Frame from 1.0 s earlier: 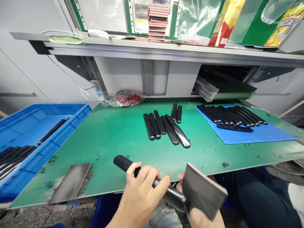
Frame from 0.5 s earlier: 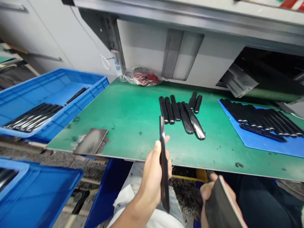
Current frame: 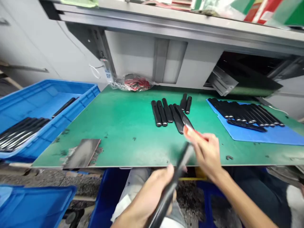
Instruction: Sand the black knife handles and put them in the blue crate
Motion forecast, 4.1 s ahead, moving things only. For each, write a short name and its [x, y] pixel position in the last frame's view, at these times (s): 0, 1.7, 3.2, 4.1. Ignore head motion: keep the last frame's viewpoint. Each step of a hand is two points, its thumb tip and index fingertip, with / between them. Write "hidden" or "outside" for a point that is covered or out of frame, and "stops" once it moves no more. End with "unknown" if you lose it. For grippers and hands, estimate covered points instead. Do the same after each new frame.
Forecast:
red and gray sanding pad: [195, 133] [221, 150] [184, 154] outside
black knife handle: [171, 187] [115, 167] [128, 156] [151, 161]
left hand: [171, 165]/[181, 172] [160, 158]/[161, 148] [128, 139]/[125, 152] [150, 136]/[159, 135]
right hand: [190, 141]/[188, 135] [222, 145]/[217, 139] [184, 153]/[186, 144] outside

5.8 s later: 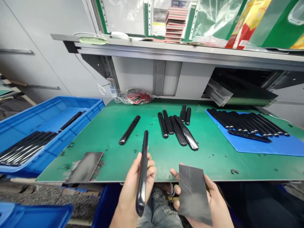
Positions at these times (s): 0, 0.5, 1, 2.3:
red and gray sanding pad: [194, 193] [187, 168] [181, 147] [174, 159]
black knife handle: [143, 172] [160, 192] [156, 211] [152, 217]
left hand: [142, 156]/[148, 148] [158, 172]/[166, 173] [157, 198]/[165, 187] [143, 181]/[152, 171]

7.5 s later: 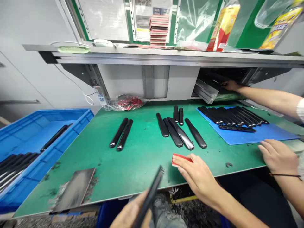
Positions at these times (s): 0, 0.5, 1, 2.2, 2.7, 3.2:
red and gray sanding pad: [182, 160] [193, 172] [169, 162] outside [183, 200] outside
black knife handle: [149, 198] [154, 192] [154, 208] [149, 186] [142, 191] [147, 202]
left hand: [139, 197]/[151, 182] [159, 174]/[152, 164] [159, 208]/[161, 186] [139, 159]/[133, 172] [135, 162]/[129, 176] [141, 162]/[133, 176]
right hand: [178, 166]/[171, 158] [198, 183]/[190, 169] [173, 174]/[164, 167] [177, 177]/[179, 164] [185, 177]/[171, 169] [200, 196]/[184, 172]

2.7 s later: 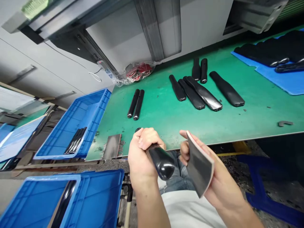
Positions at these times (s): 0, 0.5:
red and gray sanding pad: [199, 165] [199, 199]
black knife handle: [155, 154] [160, 163]
right hand: [202, 142]/[184, 133] [222, 168]/[201, 136]

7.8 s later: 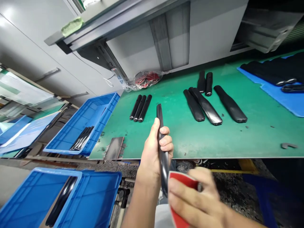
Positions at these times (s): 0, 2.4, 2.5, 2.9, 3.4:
red and gray sanding pad: [182, 196] hidden hidden hidden [170, 119]
black knife handle: [162, 149] hidden hidden hidden [171, 107]
wide black knife handle: [194, 105] hidden hidden hidden [152, 179]

